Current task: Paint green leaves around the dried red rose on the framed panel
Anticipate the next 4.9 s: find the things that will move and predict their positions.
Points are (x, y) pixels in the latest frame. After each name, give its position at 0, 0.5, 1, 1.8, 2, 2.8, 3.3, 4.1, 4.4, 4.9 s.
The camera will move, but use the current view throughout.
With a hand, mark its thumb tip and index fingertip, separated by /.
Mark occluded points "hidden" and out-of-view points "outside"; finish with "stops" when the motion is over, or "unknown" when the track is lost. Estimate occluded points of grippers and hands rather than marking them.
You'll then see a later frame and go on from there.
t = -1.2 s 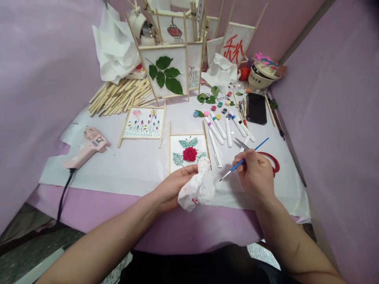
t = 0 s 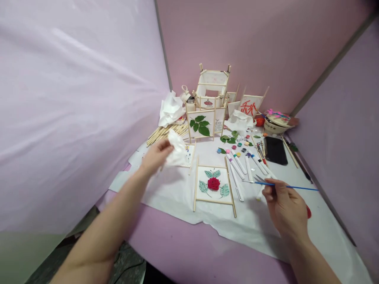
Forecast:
paint-stained white tissue: (176, 149) (152, 140) stops
blue paintbrush: (284, 186) (266, 176) (266, 177) (274, 188) stops
framed panel with red rose: (214, 185) (214, 185) (214, 185) (212, 185) (212, 186) (215, 159) (213, 160) (215, 158) (233, 147) (224, 153)
left hand: (175, 148)/(177, 144) (193, 174)/(192, 165) (197, 185)/(198, 176) (194, 187)/(198, 174) (192, 186)/(196, 173) (193, 168)/(191, 154) (199, 174)/(198, 168) (195, 170)/(192, 165) (175, 162)/(175, 163) (167, 157)/(162, 152)
right hand: (277, 180)/(265, 181) (267, 183)/(264, 165) (268, 183)/(264, 170) (234, 194)/(228, 191) (240, 192)/(234, 190) (237, 170)/(235, 163) (229, 182)/(228, 180) (231, 179)/(229, 180) (238, 176)/(235, 177) (236, 177)/(232, 176)

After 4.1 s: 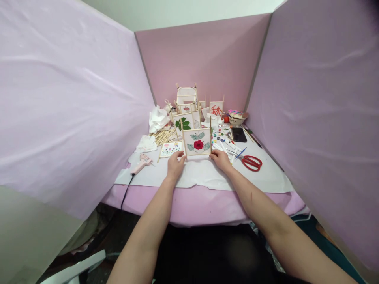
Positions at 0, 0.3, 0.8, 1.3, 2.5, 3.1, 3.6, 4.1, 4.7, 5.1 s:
framed panel with red rose: (197, 143) (208, 133) (203, 140) (203, 140) (201, 140) (197, 140) (198, 140) (198, 140) (200, 161) (200, 164)
left hand: (184, 154)/(182, 152) (169, 149)/(169, 152) (162, 149)/(157, 147) (165, 148)/(161, 146) (191, 153)/(190, 151) (189, 155)/(188, 153) unknown
right hand: (211, 155)/(210, 156) (215, 151)/(214, 153) (215, 154)/(212, 155) (214, 153)/(212, 154) (212, 154)/(211, 156) (211, 154)/(208, 154) (211, 154)/(208, 155) (211, 154)/(208, 155) (216, 172)/(213, 170) (221, 169)/(219, 167)

